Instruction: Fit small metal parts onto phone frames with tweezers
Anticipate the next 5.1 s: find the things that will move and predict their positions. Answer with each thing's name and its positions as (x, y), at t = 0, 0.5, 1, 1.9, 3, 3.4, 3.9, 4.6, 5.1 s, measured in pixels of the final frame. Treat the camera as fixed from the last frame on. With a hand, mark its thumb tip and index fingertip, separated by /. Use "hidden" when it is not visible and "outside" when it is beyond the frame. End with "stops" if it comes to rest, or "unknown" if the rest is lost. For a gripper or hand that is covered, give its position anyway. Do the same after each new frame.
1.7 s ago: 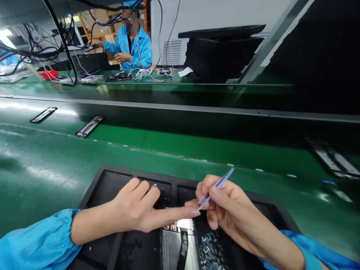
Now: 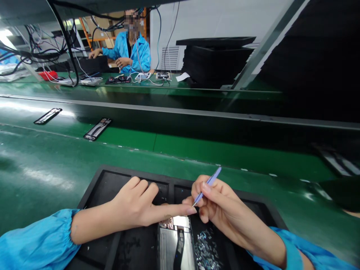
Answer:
purple tweezers: (206, 187) (206, 186) (208, 185) (207, 184) (208, 183) (220, 209) (233, 269) outside (260, 199)
left hand: (173, 211)/(195, 207) (167, 197)/(196, 204) (173, 206)/(195, 205) (170, 202)/(193, 203) (172, 211)/(195, 206) (165, 228)/(190, 224) outside/(187, 251) (160, 268)/(186, 247) (161, 205)/(158, 206)
right hand: (197, 182)/(199, 196) (196, 182)/(199, 198) (201, 180)/(200, 194) (198, 180)/(198, 196) (198, 180)/(196, 192) (199, 203)/(186, 203) (197, 239)/(183, 237) (197, 237)/(191, 245) (220, 186)/(221, 198)

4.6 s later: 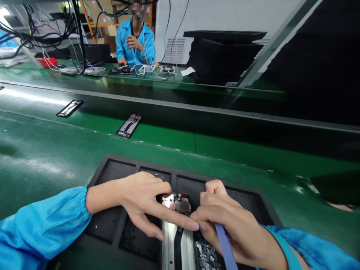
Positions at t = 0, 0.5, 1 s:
purple tweezers: (224, 242) (260, 185) (240, 189)
left hand: (166, 241)/(188, 226) (167, 189)/(164, 190) outside/(195, 240)
right hand: (200, 216)/(195, 222) (223, 174)/(223, 185) (234, 180)/(220, 193)

